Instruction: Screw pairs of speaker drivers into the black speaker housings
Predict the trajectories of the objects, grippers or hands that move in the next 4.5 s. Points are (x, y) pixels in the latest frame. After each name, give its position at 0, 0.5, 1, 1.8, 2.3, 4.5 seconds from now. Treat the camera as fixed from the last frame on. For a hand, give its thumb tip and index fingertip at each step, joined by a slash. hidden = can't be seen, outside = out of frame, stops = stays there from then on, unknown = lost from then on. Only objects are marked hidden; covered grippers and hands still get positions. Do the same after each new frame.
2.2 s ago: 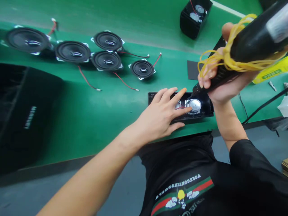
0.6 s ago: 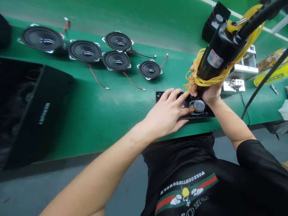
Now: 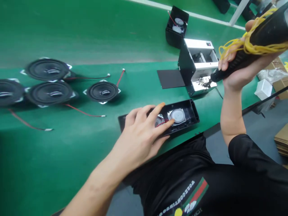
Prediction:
black electric screwdriver with yellow cord: (256, 43) (256, 48) (252, 58) (243, 69) hidden (256, 50)
black speaker housing with two drivers: (161, 122) (168, 120) (166, 123) (169, 123) (171, 122) (167, 123)
left hand: (165, 130)/(173, 122) (174, 130)/(177, 117) (150, 126)/(157, 111) (161, 129)/(161, 117) (163, 130)/(162, 116) (162, 127)/(161, 115)
right hand: (278, 42)/(242, 33) (262, 66)/(235, 42) (270, 64)/(235, 49) (268, 66)/(243, 46) unknown

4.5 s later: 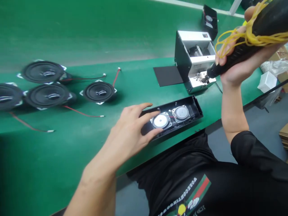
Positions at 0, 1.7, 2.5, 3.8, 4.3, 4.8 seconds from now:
black electric screwdriver with yellow cord: (256, 36) hidden (128, 57) (230, 40) (255, 32) (255, 43)
left hand: (161, 125)/(160, 113) (165, 126)/(149, 110) (164, 126)/(150, 111) (156, 125)/(143, 106) (178, 129)/(184, 113) (174, 125)/(177, 110)

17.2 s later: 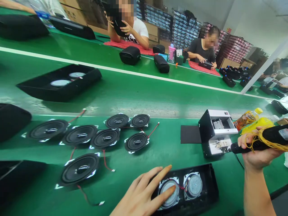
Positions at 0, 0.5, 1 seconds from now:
black electric screwdriver with yellow cord: (268, 139) (270, 172) (235, 206)
right hand: outside/(255, 132) outside/(287, 148) (228, 192)/(222, 214)

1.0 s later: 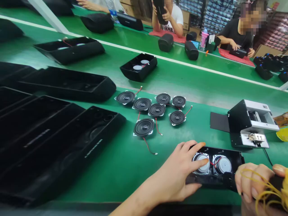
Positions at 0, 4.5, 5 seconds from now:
black electric screwdriver with yellow cord: (272, 189) outside outside
right hand: (266, 175)/(254, 191) outside unknown

